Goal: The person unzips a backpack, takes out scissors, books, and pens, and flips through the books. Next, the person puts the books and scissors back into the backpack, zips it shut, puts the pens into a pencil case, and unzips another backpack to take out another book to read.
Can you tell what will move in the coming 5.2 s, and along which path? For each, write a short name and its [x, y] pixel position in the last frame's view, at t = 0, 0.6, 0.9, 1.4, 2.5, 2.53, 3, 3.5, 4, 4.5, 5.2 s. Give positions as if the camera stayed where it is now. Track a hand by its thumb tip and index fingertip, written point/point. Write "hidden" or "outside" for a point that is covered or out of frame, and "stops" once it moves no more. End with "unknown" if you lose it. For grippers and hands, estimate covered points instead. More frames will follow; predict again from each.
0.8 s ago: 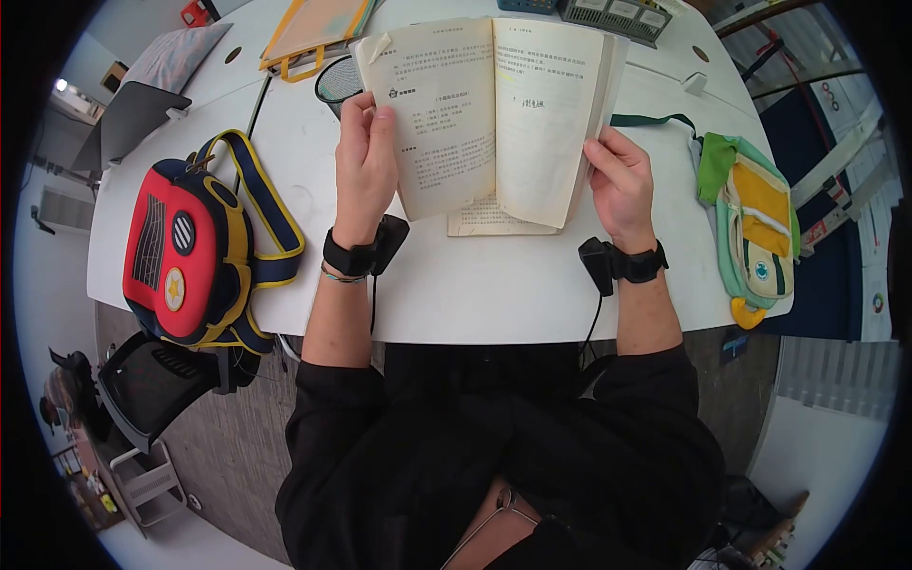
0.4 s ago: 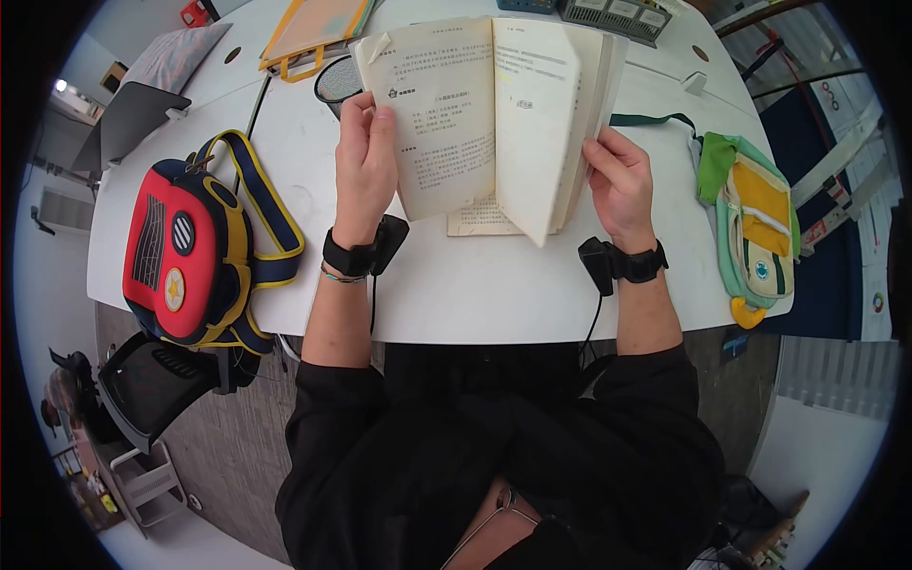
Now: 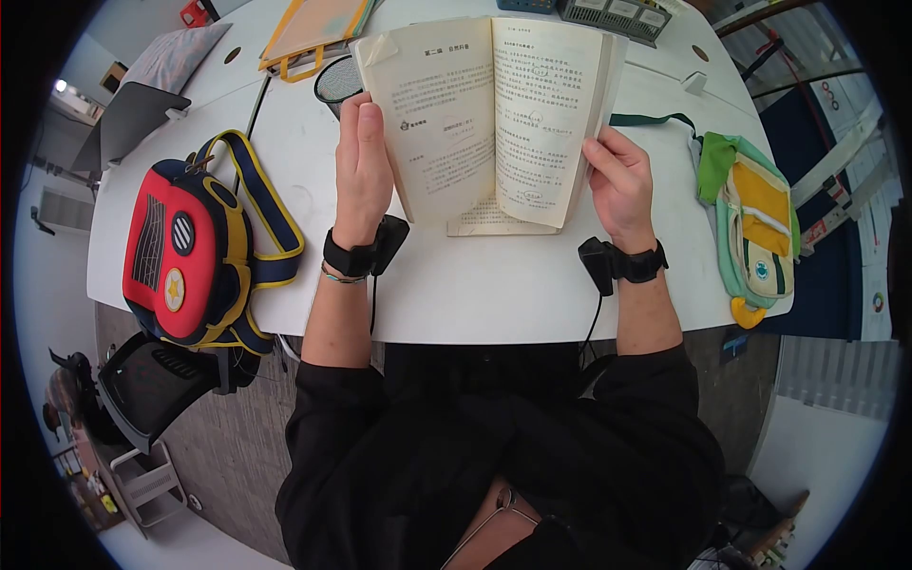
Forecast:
left hand: [380, 108]/[385, 100] [386, 113]/[371, 88] [386, 114]/[365, 71] [386, 117]/[387, 87] [379, 109]/[382, 89] [377, 108]/[379, 88] [380, 108]/[386, 101] stops

